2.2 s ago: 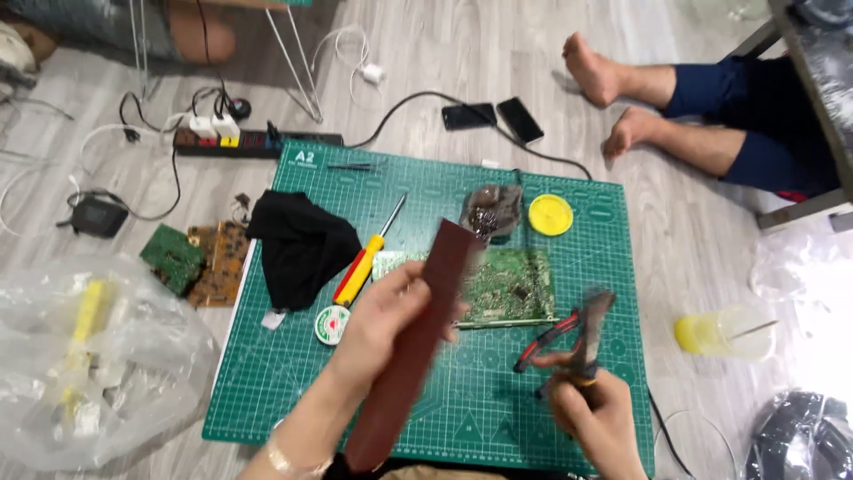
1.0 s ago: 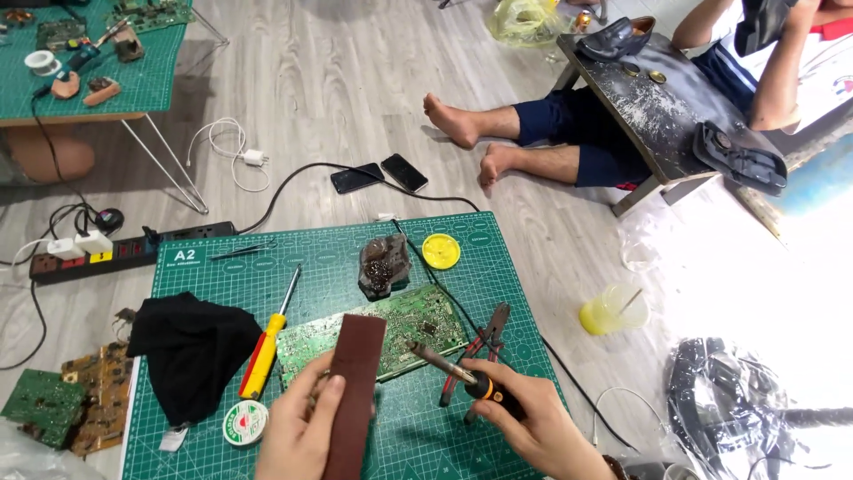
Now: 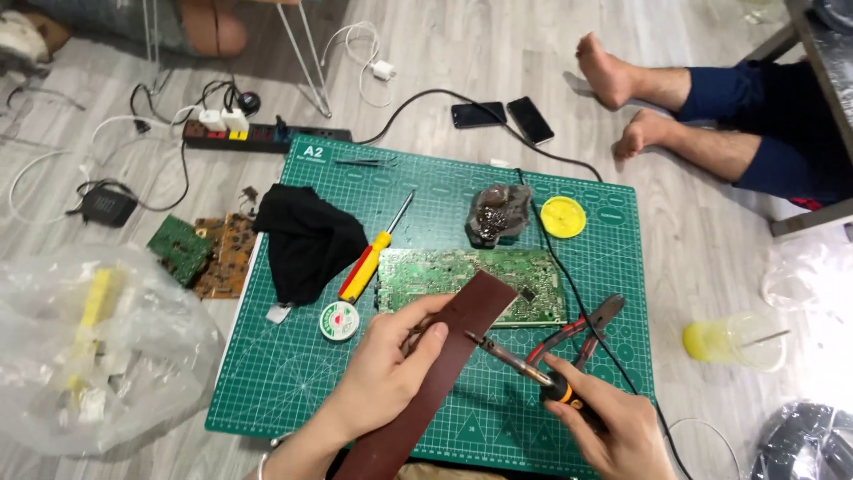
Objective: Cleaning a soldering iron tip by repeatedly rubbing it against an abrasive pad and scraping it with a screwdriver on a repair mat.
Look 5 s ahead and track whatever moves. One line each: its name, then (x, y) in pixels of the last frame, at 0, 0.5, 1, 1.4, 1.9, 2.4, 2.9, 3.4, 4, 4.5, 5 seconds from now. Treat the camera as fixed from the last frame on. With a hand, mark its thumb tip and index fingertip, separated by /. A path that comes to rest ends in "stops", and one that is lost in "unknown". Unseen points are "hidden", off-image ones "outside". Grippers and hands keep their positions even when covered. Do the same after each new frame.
reddish-brown sandpaper strip: (429, 384) (420, 393) (418, 394) (406, 391) (404, 397) (406, 402) (408, 406) (398, 400) (396, 402) (392, 404) (393, 414)
soldering iron with black and orange handle: (553, 384) (553, 388) (551, 388) (550, 393) (546, 388) (539, 395) (539, 406) (549, 402) (550, 408) (542, 419) (537, 422)
left hand: (441, 337)/(463, 304) (430, 340)/(454, 312) (420, 344)/(443, 312) (413, 339)/(433, 311) (414, 337)/(435, 312) (416, 346)/(439, 321) (414, 353)/(441, 331) (406, 353)/(434, 327) (405, 357)/(433, 330) (403, 360)/(430, 332) (403, 365)/(430, 334)
right hand: (555, 412)/(557, 362) (554, 417)/(556, 364) (553, 409)/(555, 360) (552, 413)/(553, 365) (551, 405)/(553, 366) (543, 417)/(542, 368) (550, 419)/(533, 377) (558, 423)/(544, 381) (560, 433)/(545, 388) (550, 435)/(539, 394) (546, 436)/(529, 400)

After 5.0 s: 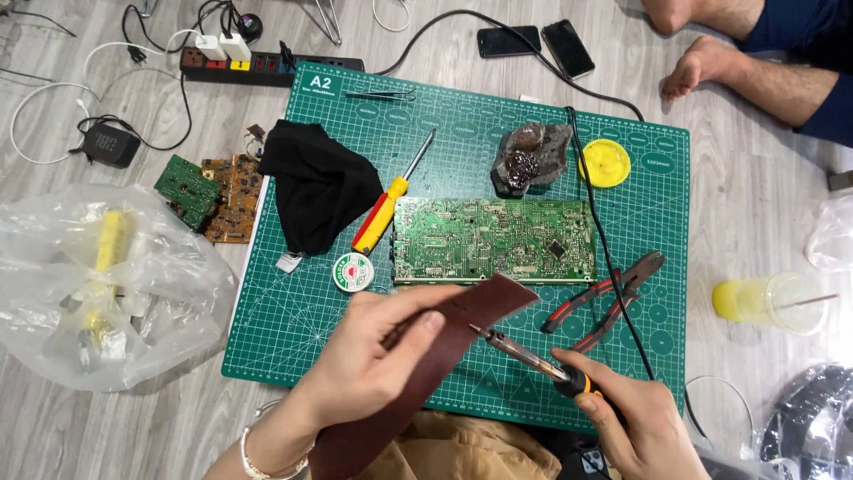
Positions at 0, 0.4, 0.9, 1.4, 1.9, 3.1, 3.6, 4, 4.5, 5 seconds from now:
reddish-brown sandpaper strip: (422, 377) (426, 378) (430, 383) (455, 296) (451, 294) (417, 306) (398, 289) (392, 282) (394, 297) (386, 286)
soldering iron with black and orange handle: (570, 381) (570, 385) (566, 388) (567, 370) (544, 364) (526, 396) (512, 386) (501, 383) (498, 380) (499, 374)
left hand: (433, 325)/(464, 292) (435, 328)/(467, 302) (441, 333)/(474, 300) (433, 273)/(430, 232) (447, 297)/(457, 275) (458, 311)/(447, 269) (461, 281)/(467, 237) (451, 270)/(452, 227) (452, 275)/(452, 231) (450, 273)/(455, 234)
right hand: (580, 396)/(562, 358) (579, 401)/(555, 368) (578, 401)/(552, 374) (547, 393)/(531, 344) (532, 385)/(526, 350) (548, 396)/(492, 420) (528, 385)/(487, 417) (516, 381)/(481, 413) (511, 381)/(474, 402) (502, 387)/(476, 394)

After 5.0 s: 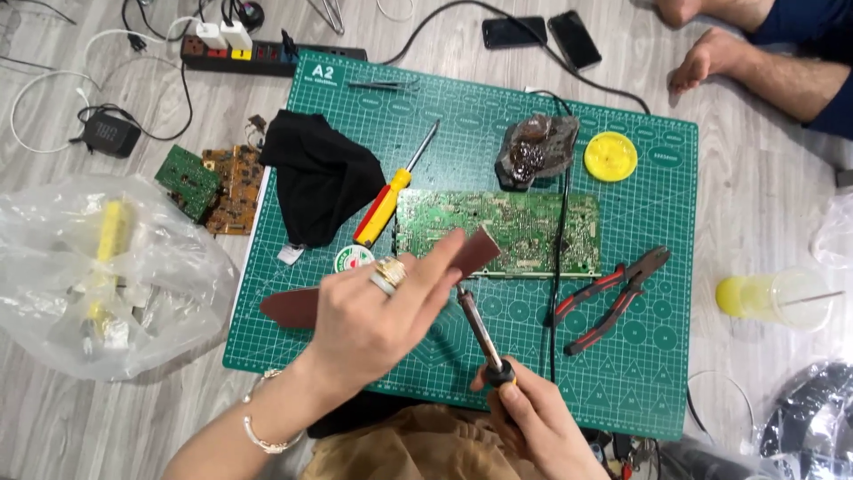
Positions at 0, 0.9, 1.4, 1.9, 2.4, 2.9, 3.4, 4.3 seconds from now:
reddish-brown sandpaper strip: (386, 285) (401, 279) (409, 287) (411, 269) (405, 283) (399, 272) (413, 276) (409, 285)
soldering iron with black and orange handle: (500, 373) (509, 379) (515, 385) (520, 388) (515, 368) (519, 367) (519, 374) (525, 369)
left hand: (452, 273)/(456, 234) (467, 274)/(472, 235) (474, 271)/(484, 233) (474, 264)/(484, 228) (470, 270)/(490, 230) (474, 261)/(492, 222) (480, 264)/(496, 218) (481, 266)/(497, 223)
right hand: (502, 387)/(476, 393) (520, 386)/(484, 404) (532, 386)/(492, 413) (540, 386)/(500, 425) (512, 387)/(487, 374) (514, 389)/(492, 370) (522, 386)/(486, 381) (518, 390)/(503, 362)

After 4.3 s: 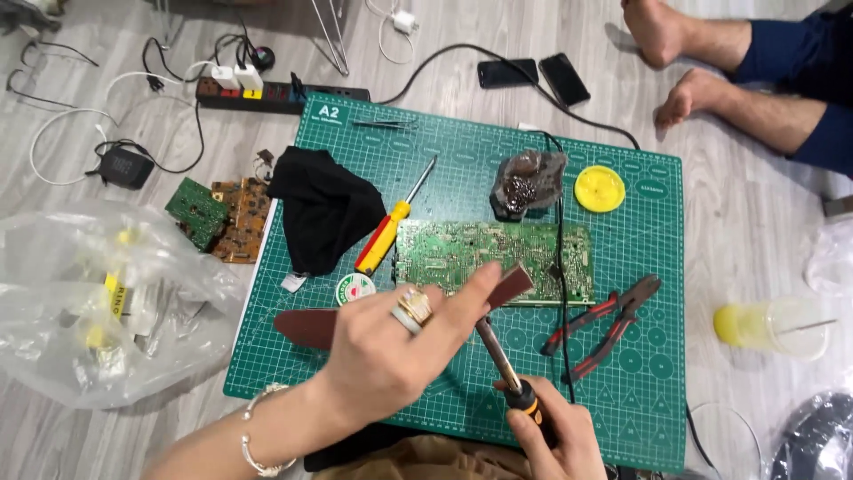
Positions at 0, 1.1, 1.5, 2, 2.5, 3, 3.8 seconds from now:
reddish-brown sandpaper strip: (404, 309) (411, 297) (411, 296) (417, 306) (412, 294) (424, 293) (423, 291)
left hand: (471, 292)/(484, 252) (473, 288)/(479, 253) (476, 288)/(483, 251) (474, 289)/(485, 252) (482, 292)/(499, 253) (483, 283)/(501, 244) (481, 288)/(495, 250)
right hand: (513, 415)/(498, 386) (504, 415)/(508, 383) stops

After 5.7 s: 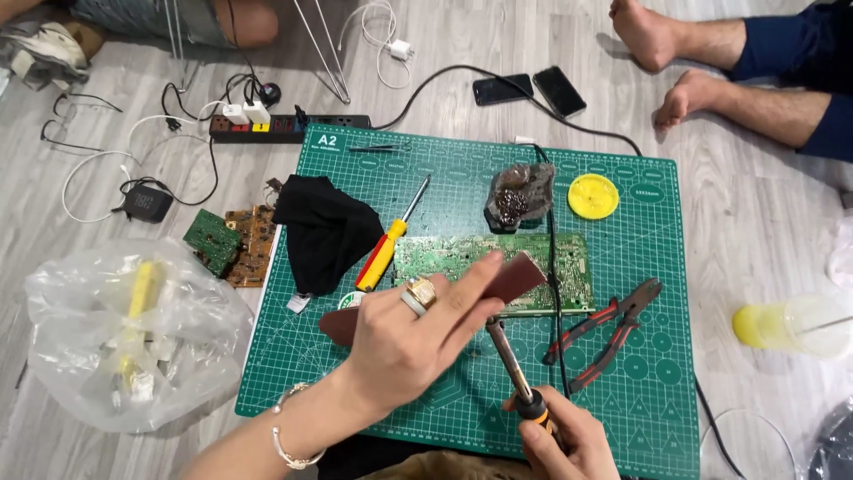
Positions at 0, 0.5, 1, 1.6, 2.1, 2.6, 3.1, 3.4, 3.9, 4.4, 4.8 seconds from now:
reddish-brown sandpaper strip: (435, 304) (401, 257) (443, 318) (445, 313) (437, 315) (441, 315) (451, 301) (448, 309) (446, 323) (433, 319) (427, 318)
soldering iron with black and orange handle: (530, 404) (547, 415) (537, 414) (540, 424) (538, 419) (539, 422) (540, 420) (542, 422) (537, 418) (528, 410) (528, 407)
left hand: (494, 300)/(494, 255) (438, 263)/(429, 215) (503, 313)/(496, 266) (486, 311)/(483, 266) (498, 322)/(494, 269) (498, 311)/(498, 270) (502, 307)/(495, 269) (506, 310)/(498, 272) (505, 312)/(499, 278) (488, 310)/(488, 282) (480, 308)/(478, 281)
right hand: (522, 425)/(507, 412) (541, 440)/(520, 423) (534, 428)/(511, 421) (548, 436)/(512, 441) (546, 433)/(510, 440) (548, 432)/(512, 442) (559, 425)/(513, 453) (562, 427)/(516, 458) (546, 432)/(510, 436) (520, 433)/(511, 412) (513, 428)/(523, 396)

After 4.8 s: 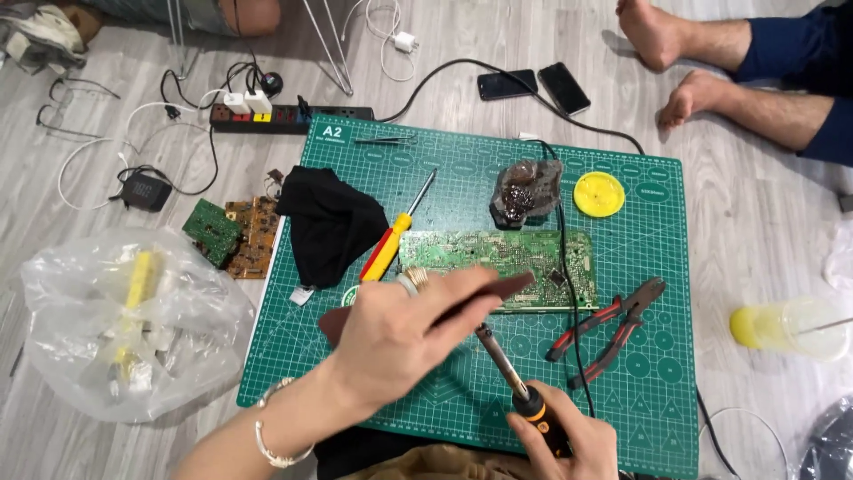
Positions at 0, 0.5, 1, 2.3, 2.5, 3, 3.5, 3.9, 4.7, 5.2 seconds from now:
reddish-brown sandpaper strip: (432, 312) (421, 309) (423, 315) (421, 306) (425, 308) (428, 308) (427, 308) (428, 301) (443, 308) (422, 360)
soldering iron with black and orange handle: (528, 401) (525, 395) (525, 396) (525, 395) (526, 397) (525, 403) (520, 402) (525, 402) (547, 407) (546, 405)
left hand: (486, 303)/(485, 275) (474, 297)/(477, 270) (470, 301)/(479, 279) (463, 300)/(477, 282) (466, 297)/(480, 278) (476, 307)/(491, 290) (476, 311)/(489, 294) (476, 303)/(488, 283) (456, 288)/(462, 264) (456, 311)/(463, 291)
right hand: (512, 422)/(523, 391) (511, 416)/(527, 381) (513, 411)/(534, 377) (511, 421)/(523, 384) (514, 425)/(519, 392) (516, 429)/(518, 396) (517, 428)/(503, 401) (521, 427)/(504, 405) (544, 430)/(538, 389) (542, 429)/(545, 385)

